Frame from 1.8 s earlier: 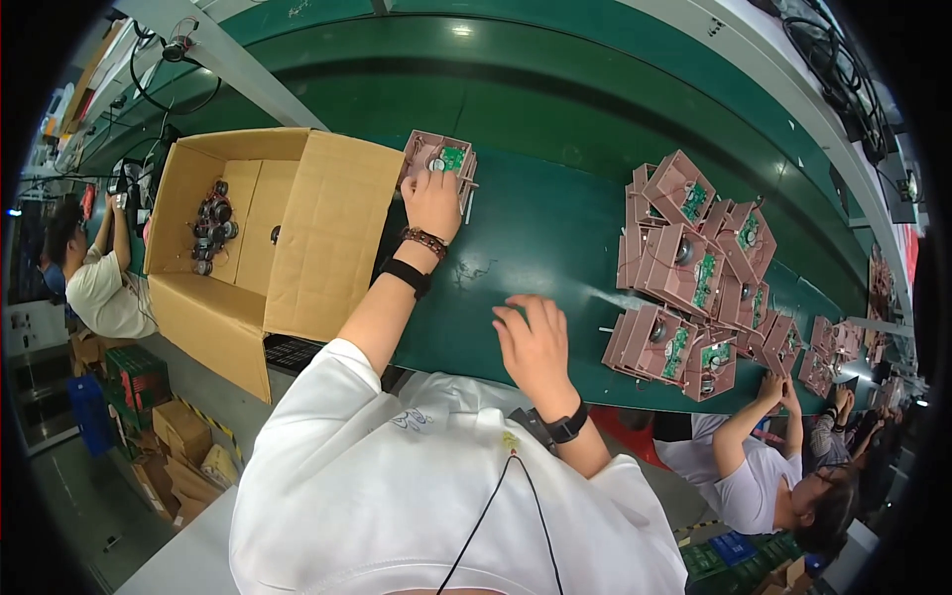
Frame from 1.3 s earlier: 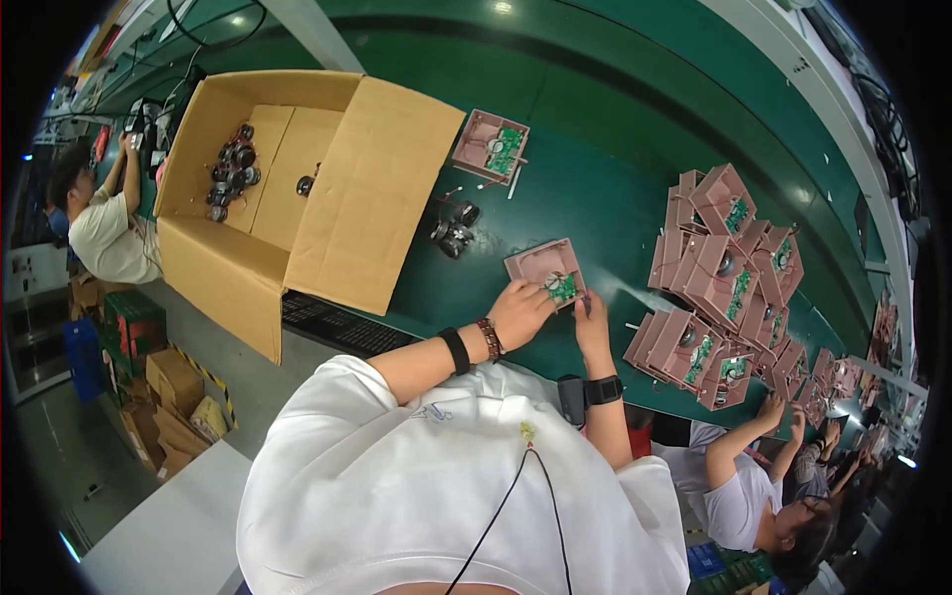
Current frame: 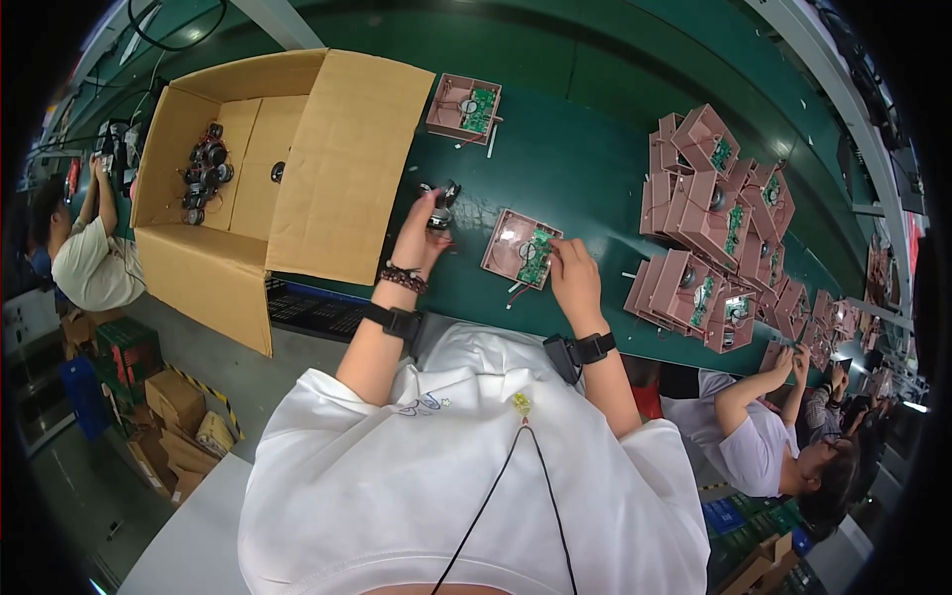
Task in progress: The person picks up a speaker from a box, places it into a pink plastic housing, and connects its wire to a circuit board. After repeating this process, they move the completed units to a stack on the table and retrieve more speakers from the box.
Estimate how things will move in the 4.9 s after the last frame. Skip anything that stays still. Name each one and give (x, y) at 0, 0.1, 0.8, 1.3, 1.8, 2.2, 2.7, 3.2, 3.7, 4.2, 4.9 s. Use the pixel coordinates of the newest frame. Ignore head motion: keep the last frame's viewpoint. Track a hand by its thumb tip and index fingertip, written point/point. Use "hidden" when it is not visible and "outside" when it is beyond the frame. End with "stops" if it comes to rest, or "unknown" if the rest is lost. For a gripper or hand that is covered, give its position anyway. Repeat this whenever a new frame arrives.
small round black speaker with wire: (439, 219) (450, 223) (502, 255) (525, 261) (510, 293) (508, 276) (529, 233) (511, 234) stops
left hand: (434, 202)/(447, 197) (429, 203)/(454, 195) (473, 224)/(512, 236) (518, 273)/(529, 239) (513, 289)/(525, 276) (498, 268)/(508, 246) (492, 235)/(485, 212) (495, 260)/(491, 233) (494, 261)/(491, 237) (502, 237)/(495, 221) (508, 192)/(517, 201)
right hand: (553, 257)/(551, 245) (555, 253)/(555, 241) (518, 271)/(514, 244) (529, 280)/(531, 259) (538, 255)/(539, 245) (511, 290)/(515, 257) (515, 252)/(535, 224) (510, 252)/(520, 227) (509, 255)/(519, 231) (510, 251)/(516, 229) (541, 230)/(548, 211)

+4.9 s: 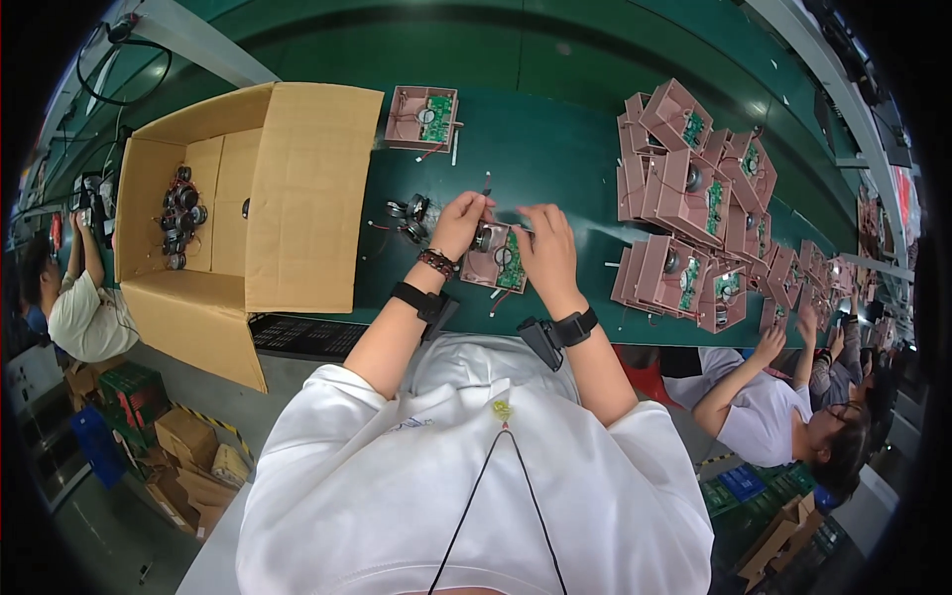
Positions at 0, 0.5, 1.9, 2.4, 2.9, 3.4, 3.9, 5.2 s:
left hand: (479, 197)/(489, 204) (489, 225)/(489, 236) (485, 257)/(465, 222) (478, 258)/(464, 227) (476, 261)/(468, 234) (477, 266)/(472, 234) (474, 266)/(470, 235) (478, 266)/(471, 243)
right hand: (516, 232)/(520, 212) (516, 221)/(516, 212) (518, 241)/(522, 235) stops

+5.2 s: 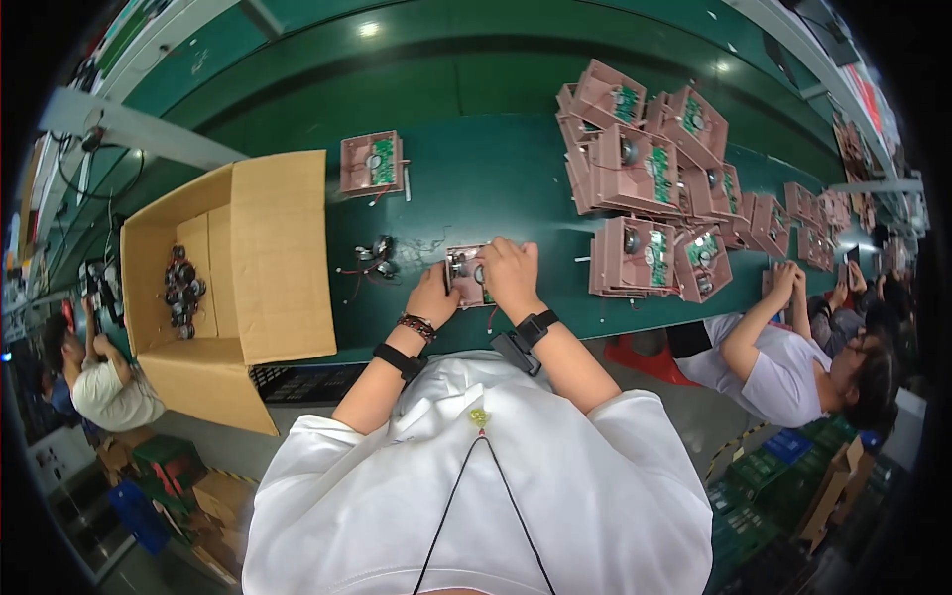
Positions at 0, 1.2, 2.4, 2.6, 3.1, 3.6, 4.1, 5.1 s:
pink plastic housing with circuit board: (474, 275) (561, 261) stops
pink plastic housing with circuit board: (370, 164) (370, 164) (467, 279) (455, 270) (455, 270) (455, 270) (463, 279) (468, 277)
small round black speaker with wire: hidden hidden (428, 279) (448, 290) (462, 288) (464, 294) (466, 268) (448, 269)
left hand: (454, 289)/(444, 269) (396, 261)/(381, 244) (416, 278)/(428, 268) (435, 282)/(456, 279) (441, 278)/(468, 293) (439, 285)/(471, 308) (443, 294)/(431, 287) (443, 293)/(435, 286)
right hand: (483, 267)/(484, 255) (439, 275)/(433, 255) (509, 304)/(503, 292) (463, 301)/(458, 266) (466, 307)/(470, 273) (462, 312)/(455, 278) (460, 282)/(463, 257) (454, 277)/(454, 257)

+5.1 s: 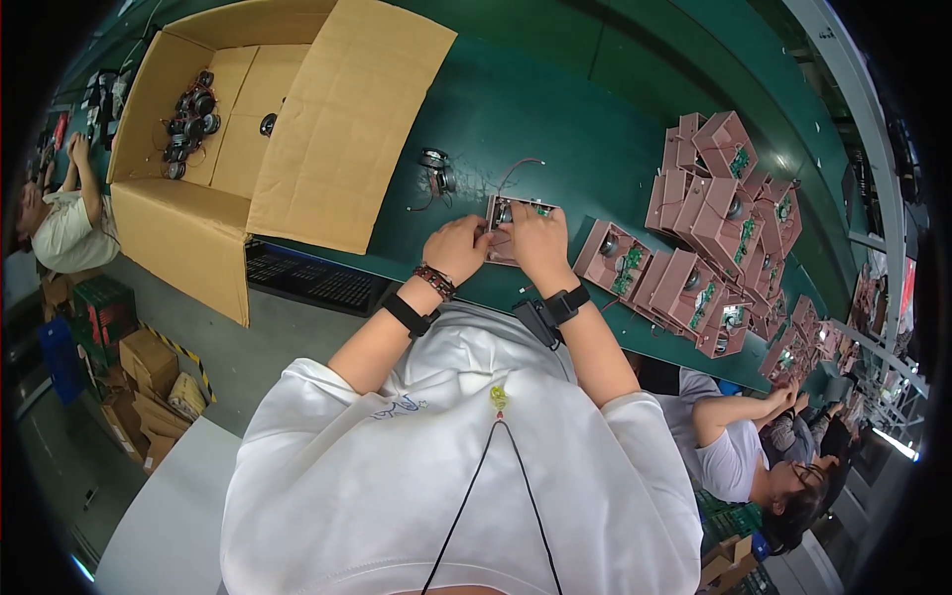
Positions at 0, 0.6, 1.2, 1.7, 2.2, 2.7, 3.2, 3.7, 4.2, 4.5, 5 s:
left hand: (487, 235)/(480, 224) (485, 236)/(482, 218) (495, 219)/(490, 193) (501, 227)/(492, 192) (493, 215)/(489, 192) (495, 215)/(486, 188) (526, 165)/(523, 153) (526, 205)/(532, 185) (480, 211)/(476, 187) (491, 238)/(482, 212) (492, 240)/(481, 214)
right hand: (505, 224)/(514, 206) (506, 227)/(515, 208) (506, 233)/(511, 208) (511, 224)/(510, 210) (513, 223)/(515, 215) (505, 229)/(509, 211) (539, 209)/(548, 193) (539, 211)/(540, 208) (540, 219)/(543, 217) (532, 217)/(537, 212) (530, 221)/(538, 216)

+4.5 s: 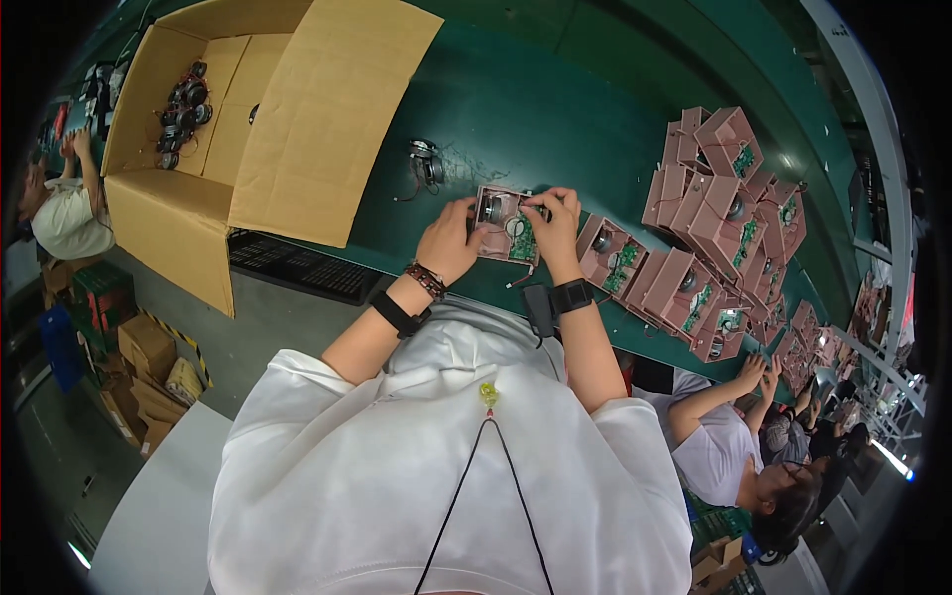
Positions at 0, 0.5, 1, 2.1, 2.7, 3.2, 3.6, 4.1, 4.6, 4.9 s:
pink plastic housing with circuit board: (507, 226) (505, 225) (505, 226) (507, 226) (507, 228) (510, 226) (517, 233) (608, 252) (622, 259) (622, 259)
small round black speaker with wire: (492, 210) (492, 210) (492, 210) (492, 210) (492, 210) (492, 210) (507, 210) (599, 229) (616, 241) (616, 241)
left hand: (481, 230)/(472, 203) (481, 233)/(471, 205) (482, 230)/(472, 204) (482, 232)/(475, 208) (480, 235)/(474, 210) (480, 233)/(475, 207) (480, 231)/(490, 200) (552, 246)/(568, 211) (542, 222)/(543, 192) (422, 169)/(403, 131)
right hand: (524, 210)/(530, 205) (523, 213)/(531, 209) (525, 215)/(529, 209) (528, 216)/(531, 212) (527, 211)/(531, 207) (528, 208)/(541, 179) (526, 255)/(568, 220) (603, 297)/(637, 277) (613, 288)/(624, 270) (828, 206)/(837, 193)

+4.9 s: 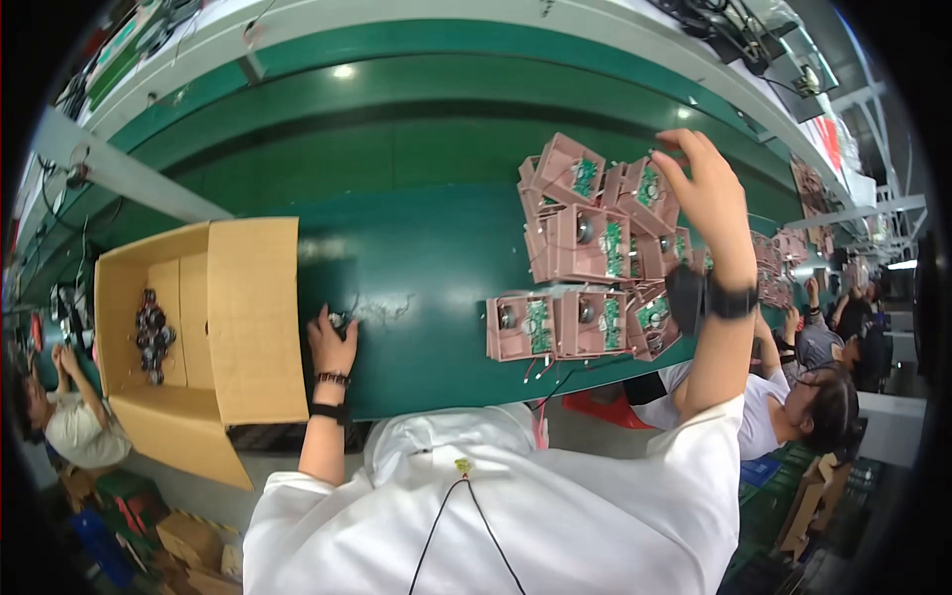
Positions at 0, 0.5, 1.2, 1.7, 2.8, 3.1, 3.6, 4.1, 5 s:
pink plastic housing with circuit board: (649, 195) (648, 207) (694, 189) (414, 331) (407, 331) (407, 331) (407, 331) (407, 331) (425, 348)
small round black speaker with wire: hidden hidden hidden hidden (426, 319) (429, 316) (420, 360) (444, 362) (428, 341)
small round black speaker with wire: hidden hidden hidden hidden (341, 335) (334, 346) (323, 364) stops
left hand: (349, 326)/(321, 304) (357, 330)/(337, 308) (355, 323)/(341, 314) (350, 340)/(348, 334) (343, 329)/(336, 321) (348, 337)/(335, 328) (410, 370)/(422, 340) (421, 357)/(430, 338) (403, 364)/(394, 349)
right hand: (659, 164)/(665, 143) (663, 200)/(672, 191) (723, 191)/(720, 183) (445, 312)/(443, 304) (428, 328)/(436, 312) (432, 333)/(442, 315) (435, 375)/(437, 351) (443, 385)/(444, 351) (424, 355)/(434, 329)

